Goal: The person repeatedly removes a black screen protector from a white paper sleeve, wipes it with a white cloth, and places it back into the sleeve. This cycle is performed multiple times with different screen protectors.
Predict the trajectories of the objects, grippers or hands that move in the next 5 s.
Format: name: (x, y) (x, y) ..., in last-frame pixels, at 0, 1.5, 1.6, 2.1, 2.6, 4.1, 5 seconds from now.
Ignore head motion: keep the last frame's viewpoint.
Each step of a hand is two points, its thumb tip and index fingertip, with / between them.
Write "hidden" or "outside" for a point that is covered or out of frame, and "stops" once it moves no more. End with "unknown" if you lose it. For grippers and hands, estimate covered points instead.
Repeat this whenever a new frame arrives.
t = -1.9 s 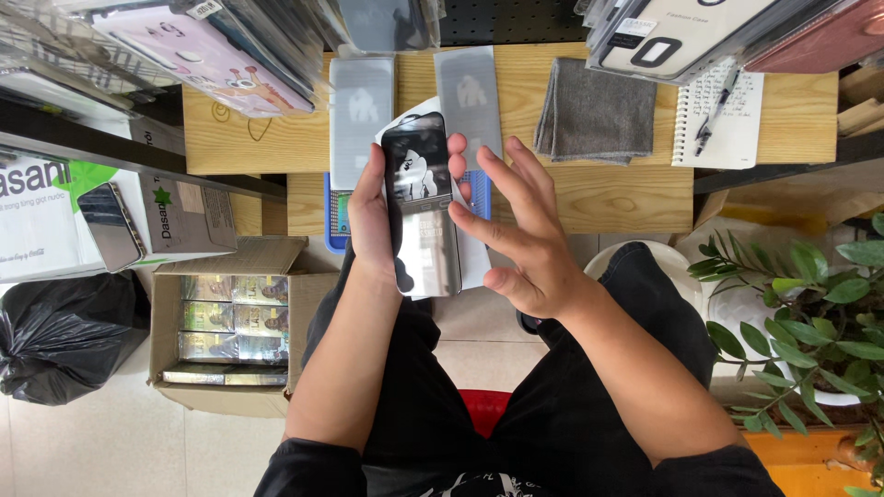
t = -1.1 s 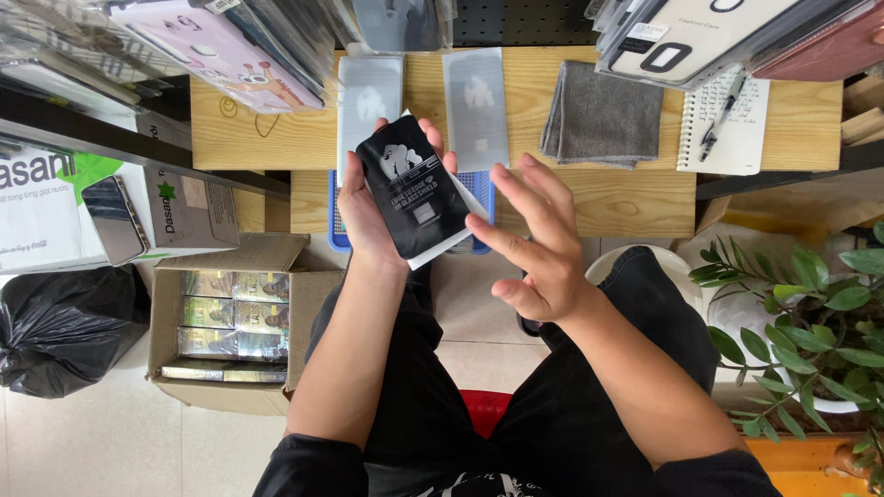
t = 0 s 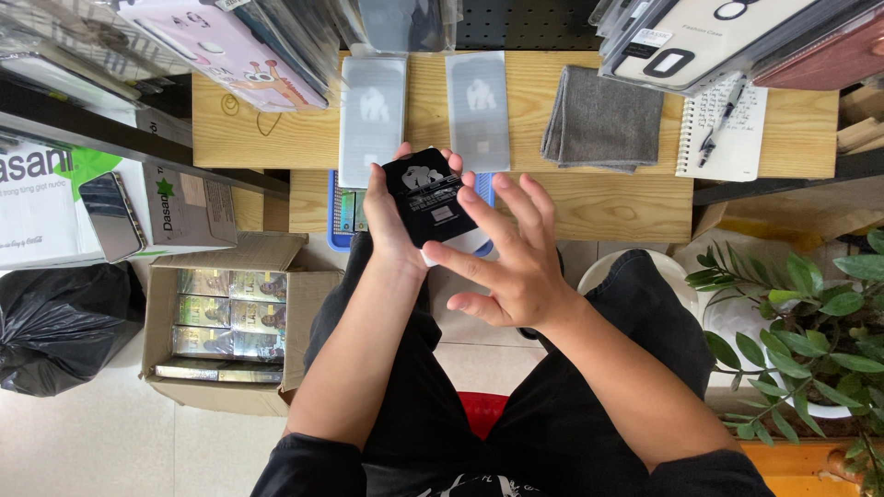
black screen protector with gorilla print: (430, 197) (475, 221) (475, 221) (470, 214) (513, 249) (538, 209) (579, 206)
white paper sleeve: (439, 210) (458, 232) (458, 232) (452, 224) (492, 251) (483, 195) (441, 192)
left hand: (376, 165)/(410, 145) (442, 163)/(469, 135) (438, 159)/(460, 134) (423, 149)/(448, 127) (499, 198)/(516, 155) (476, 214)/(469, 133) (433, 196)/(429, 115)
right hand: (450, 309)/(424, 251) (491, 288)/(458, 222) (494, 302)/(454, 229) (513, 299)/(459, 240) (545, 247)/(494, 181) (586, 161)/(513, 137) (672, 159)/(552, 126)

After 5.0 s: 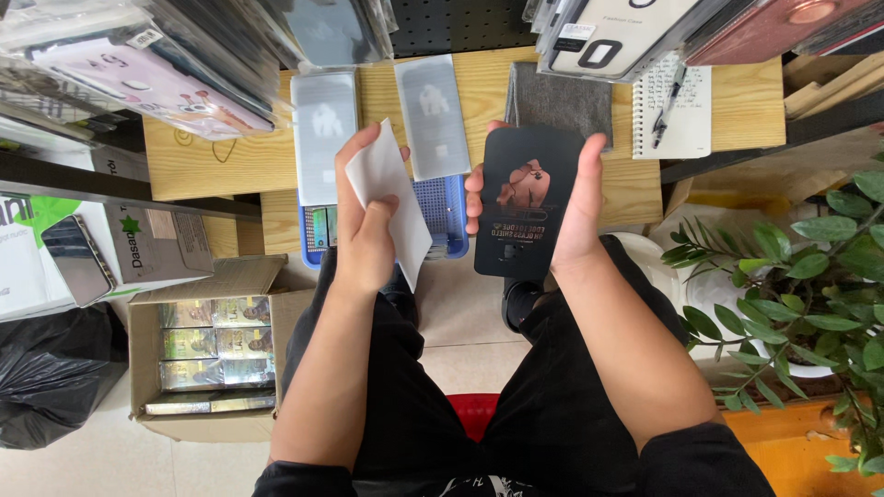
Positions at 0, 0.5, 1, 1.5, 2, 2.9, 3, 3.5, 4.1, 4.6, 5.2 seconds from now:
black screen protector with gorilla print: (525, 202) (517, 199) (481, 228) (476, 232) (526, 188) (490, 199) (512, 184) (554, 167) (558, 165) (537, 185) (537, 188)
white paper sleeve: (391, 202) (401, 207) (397, 201) (391, 199) (442, 215) (443, 217) (461, 223) (473, 223) (440, 216) (456, 219) (457, 221)
left hand: (384, 206)/(368, 127) (410, 198)/(396, 136) (439, 191)/(389, 140) (442, 191)/(386, 140) (482, 225)/(442, 159) (511, 215)/(422, 157) (522, 227)/(451, 167) (530, 242)/(463, 164) (490, 235)/(440, 148) (502, 249)/(456, 162) (501, 248)/(465, 167)
right hand: (604, 146)/(490, 126) (588, 134)/(488, 115) (527, 175)/(448, 156) (522, 179)/(449, 156) (597, 127)/(508, 107) (537, 151)/(478, 131) (576, 126)/(505, 108) (642, 100)/(548, 83) (645, 96)/(537, 101) (590, 113)/(514, 132) (586, 114)/(514, 135)

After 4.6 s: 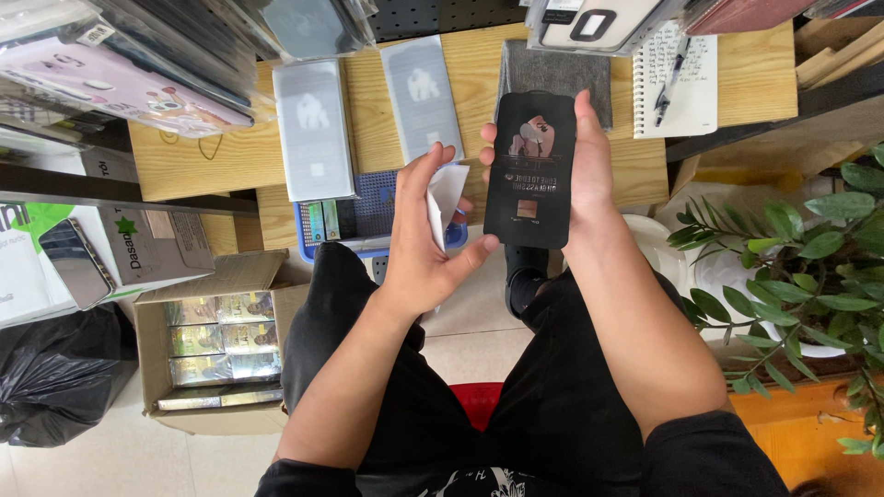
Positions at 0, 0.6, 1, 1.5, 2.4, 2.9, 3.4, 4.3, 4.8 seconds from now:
black screen protector with gorilla print: (530, 170) (530, 173) (526, 168) (513, 170) (419, 213) (440, 223) (402, 198) (362, 187) (370, 198)
white paper sleeve: (443, 210) (444, 212) (467, 222) (449, 221) (418, 231) (425, 243) (399, 230) (372, 219) (381, 221)
left hand: (494, 239)/(440, 150) (491, 238)/(450, 154) (519, 269)/(476, 163) (484, 210)/(450, 147) (349, 168)/(460, 158) (384, 193)/(448, 137) (344, 166)/(389, 108) (295, 148)/(321, 99) (313, 158)/(335, 144)
right hand: (584, 90)/(504, 114) (579, 91)/(504, 117) (599, 84)/(521, 113) (562, 98)/(519, 87) (549, 125)/(553, 147) (485, 233)/(473, 139) (421, 283)/(387, 207) (384, 341)/(350, 276) (417, 260)/(412, 236)

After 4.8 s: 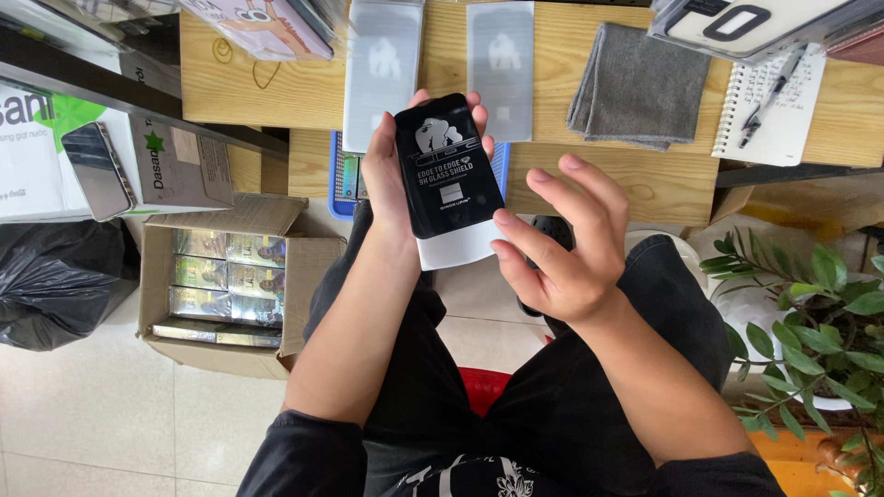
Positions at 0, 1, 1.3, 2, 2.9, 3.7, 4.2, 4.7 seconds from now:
black screen protector with gorilla print: (446, 166) (446, 166) (526, 172) hidden (789, 133) (588, 156) (573, 169) (504, 128)
white paper sleeve: (453, 193) (449, 183) (514, 201) (546, 166) (610, 183) (584, 169) (573, 169) (504, 128)
left hand: (395, 110)/(425, 100) (375, 97)/(418, 52) (461, 140)/(460, 64) (491, 131)/(506, 136) (551, 182)/(564, 162) (533, 170)/(533, 157) (524, 158)/(523, 131) (520, 153)/(466, 99)
right hand: (503, 244)/(502, 216) (495, 247)/(520, 160) (493, 220)/(559, 112) (552, 178)/(670, 78) (588, 176)/(758, 111) (586, 156)/(584, 153) (611, 125)/(606, 119) (504, 153)/(493, 146)

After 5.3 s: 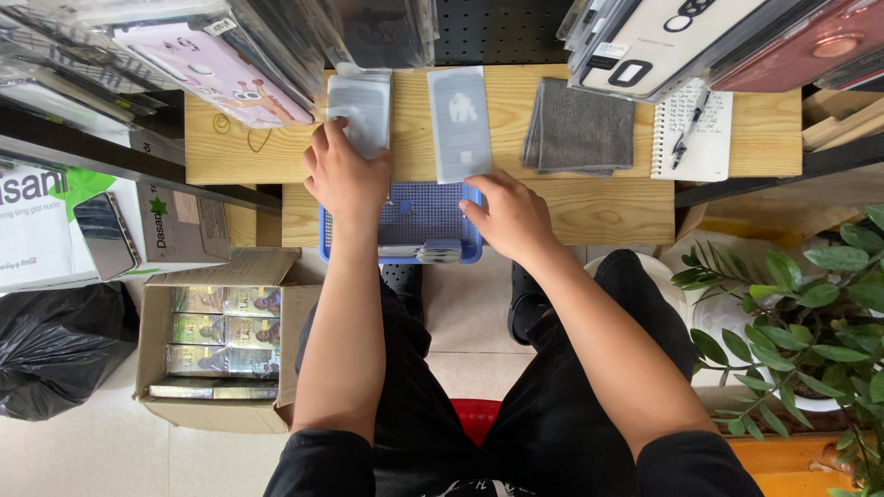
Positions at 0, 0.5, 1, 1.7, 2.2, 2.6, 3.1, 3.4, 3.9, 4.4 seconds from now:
black screen protector with gorilla print: (460, 124) (464, 144) (459, 157) (469, 145) (454, 156) (446, 183) (448, 169) (457, 152) (490, 199) (624, 181)
white paper sleeve: (460, 124) (464, 144) (459, 157) (469, 145) (454, 156) (446, 183) (449, 185) (458, 184) (482, 233) (523, 294)
left hand: (384, 159)/(349, 128) (404, 162)/(362, 114) (423, 171)/(385, 127) (474, 173)/(452, 114) (457, 166)/(452, 161) (414, 155)/(452, 148) (403, 141)/(490, 142) (441, 156)/(492, 150) (470, 187)/(529, 193) (511, 275)/(572, 285)
right hand: (466, 203)/(465, 183) (465, 200)/(468, 173) (468, 187)/(490, 183) (491, 202)/(490, 178) (468, 223)/(461, 206) (448, 243)/(445, 241) (450, 235)/(450, 227) (456, 223)/(452, 212) (574, 170)/(532, 113) (719, 152)/(663, 91)

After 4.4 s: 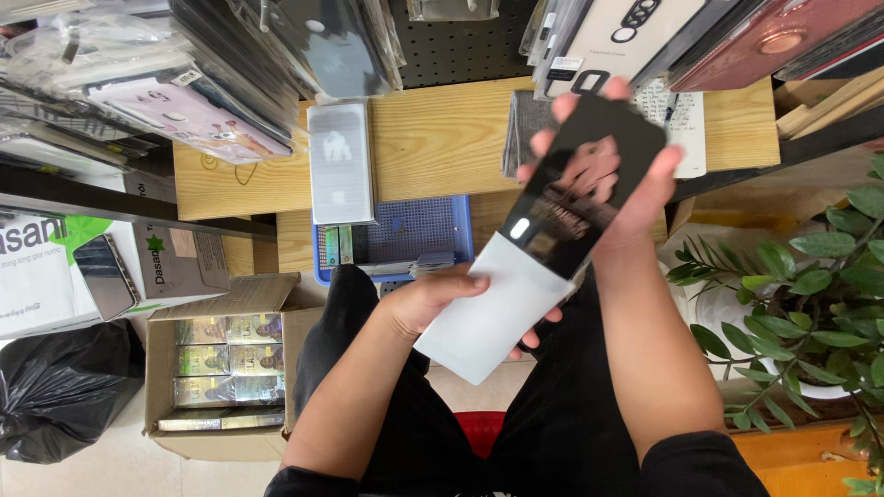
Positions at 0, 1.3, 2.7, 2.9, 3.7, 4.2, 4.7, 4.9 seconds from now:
black screen protector with gorilla print: (583, 189) (469, 260) (418, 226) (390, 211) (459, 242) (457, 245) (388, 212) (374, 206)
white paper sleeve: (493, 308) (457, 264) (409, 236) (393, 224) (445, 250) (445, 253) (388, 220) (371, 213)
left hand: (483, 288)/(550, 292) (419, 208)/(513, 233) (369, 196)/(441, 184) (326, 179)/(413, 167) (425, 204)/(484, 204) (411, 204)/(475, 206) (323, 180)/(404, 162) (305, 175)/(392, 144)
right hand: (671, 155)/(612, 100) (534, 146)/(521, 148) (439, 301)/(408, 230) (429, 330)/(391, 267) (463, 254)/(460, 170) (433, 288)/(417, 211) (400, 347)/(368, 289) (397, 352)/(364, 300)

